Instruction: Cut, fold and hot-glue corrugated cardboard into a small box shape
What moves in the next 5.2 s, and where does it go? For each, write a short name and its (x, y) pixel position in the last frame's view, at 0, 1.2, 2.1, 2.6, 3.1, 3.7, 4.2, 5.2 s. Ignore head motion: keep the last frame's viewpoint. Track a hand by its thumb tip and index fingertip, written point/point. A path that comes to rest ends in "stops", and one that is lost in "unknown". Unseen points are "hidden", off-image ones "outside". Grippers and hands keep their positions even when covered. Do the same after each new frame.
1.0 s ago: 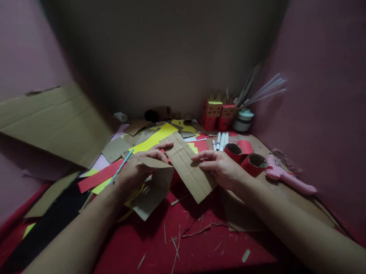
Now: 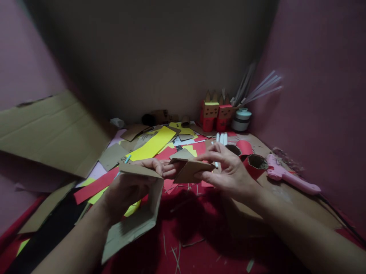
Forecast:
folded corrugated cardboard strip: (143, 205) (163, 171) (199, 186) (203, 186) (202, 185) (201, 186) (202, 185) (197, 189)
creased corrugated cardboard strip: (190, 167) (206, 185) (201, 217) (204, 216) (206, 216) (205, 215) (205, 215) (204, 218)
left hand: (161, 181)/(164, 177) (160, 165)/(164, 151) (188, 185)/(201, 162) (190, 191)/(202, 171) (202, 196)/(199, 171) (202, 194)/(197, 168) (204, 195)/(200, 168) (201, 201)/(203, 197)
right hand: (196, 176)/(191, 161) (208, 144)/(188, 165) (200, 158)/(178, 166) (199, 161)/(184, 169) (203, 161)/(181, 169) (201, 162)/(180, 171) (201, 162)/(183, 170) (197, 166)/(178, 173)

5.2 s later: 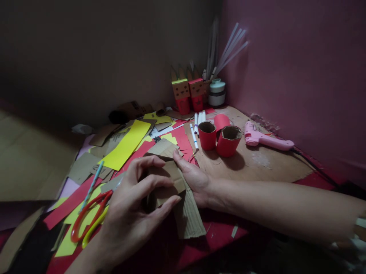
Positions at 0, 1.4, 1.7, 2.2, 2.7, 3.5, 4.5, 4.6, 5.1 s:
folded corrugated cardboard strip: (167, 181) (166, 182) (165, 184) (172, 180) (174, 180) (177, 180) (178, 176) stops
creased corrugated cardboard strip: (187, 204) (188, 209) (188, 208) (188, 206) (189, 206) (191, 208) stops
left hand: (174, 192)/(174, 188) (176, 186)/(154, 146) (177, 188)/(157, 147) (180, 184)/(165, 146) (180, 185)/(163, 141) (182, 186)/(171, 144) (185, 182)/(176, 143) (184, 181)/(176, 141) (181, 182)/(178, 142)
right hand: (174, 155)/(150, 168) (171, 151)/(152, 162) stops

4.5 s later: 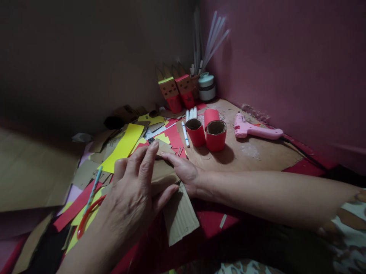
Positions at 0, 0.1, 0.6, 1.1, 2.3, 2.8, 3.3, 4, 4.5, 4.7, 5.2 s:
folded corrugated cardboard strip: (163, 175) (163, 175) (161, 176) (162, 177) (164, 178) (166, 179) (169, 183) (166, 177) (160, 173) (159, 174) (162, 172)
creased corrugated cardboard strip: (180, 207) (180, 207) (181, 205) (180, 207) (181, 206) (182, 206) (182, 208) (180, 209) (176, 200) (176, 196) (177, 194)
left hand: (172, 180)/(157, 144) (171, 180)/(157, 143) (167, 181)/(159, 143) (172, 184)/(163, 151) (169, 184)/(163, 146) (168, 184)/(166, 149) (170, 182)/(169, 146) (175, 177)/(169, 140) (164, 177)/(148, 137) (148, 183)/(122, 143) (170, 217)/(166, 184)
right hand: (156, 155)/(147, 162) (155, 155)/(145, 163) (160, 154)/(146, 164) (158, 154)/(148, 163) (162, 149)/(144, 163) (155, 153)/(143, 161) (151, 151)/(139, 159) (148, 163)/(137, 166) (153, 158)/(143, 161) (155, 158)/(148, 163) (157, 158)/(152, 163)

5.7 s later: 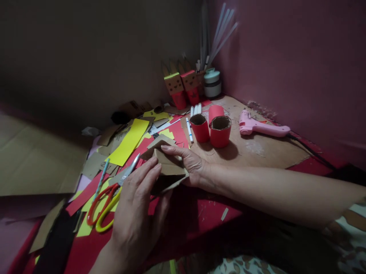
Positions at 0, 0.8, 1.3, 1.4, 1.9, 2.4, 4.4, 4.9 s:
folded corrugated cardboard strip: (167, 165) (165, 168) (163, 172) (163, 172) (164, 176) (165, 180) hidden (96, 167)
creased corrugated cardboard strip: (174, 181) (180, 168) (181, 169) (181, 170) (181, 172) (181, 175) (176, 169) (179, 170)
left hand: (163, 188)/(162, 166) (152, 184)/(155, 161) (153, 187)/(155, 163) (153, 186)/(155, 164) (154, 189)/(156, 162) (149, 193)/(154, 159) unknown
right hand: (160, 149)/(157, 153) (172, 134)/(153, 146) (169, 137)/(146, 148) (169, 138)/(144, 151) (166, 139)/(144, 148) (166, 136)/(146, 153) (177, 134)/(153, 150) (176, 134)/(152, 155)

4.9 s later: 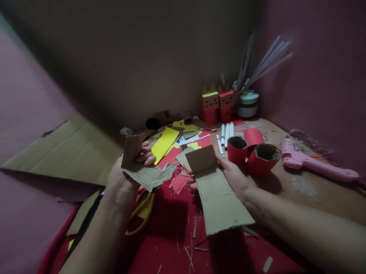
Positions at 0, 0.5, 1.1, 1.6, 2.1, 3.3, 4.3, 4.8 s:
folded corrugated cardboard strip: (140, 169) (162, 168) (155, 188) (144, 217) (164, 221) (157, 198) (173, 233) (169, 213)
creased corrugated cardboard strip: (214, 190) (219, 199) (221, 185) (216, 203) (215, 221) (239, 176) (215, 204) (226, 188)
left hand: (144, 146)/(142, 145) (164, 158)/(162, 154) unknown
right hand: (213, 151)/(188, 168) (214, 147)/(190, 161) (217, 145)/(191, 159) (206, 152)/(193, 166) (201, 158)/(195, 168) (229, 179)/(235, 184) (212, 185)/(211, 184) (219, 184)/(210, 168)

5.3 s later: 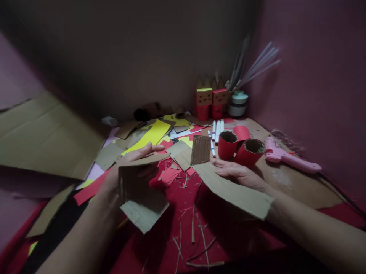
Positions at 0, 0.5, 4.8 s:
creased corrugated cardboard strip: (220, 183) (226, 190) (166, 209)
left hand: (154, 147)/(162, 148) (153, 149)/(152, 154) unknown
right hand: (214, 174)/(206, 164) (218, 177)/(210, 164) (172, 236)/(169, 192)

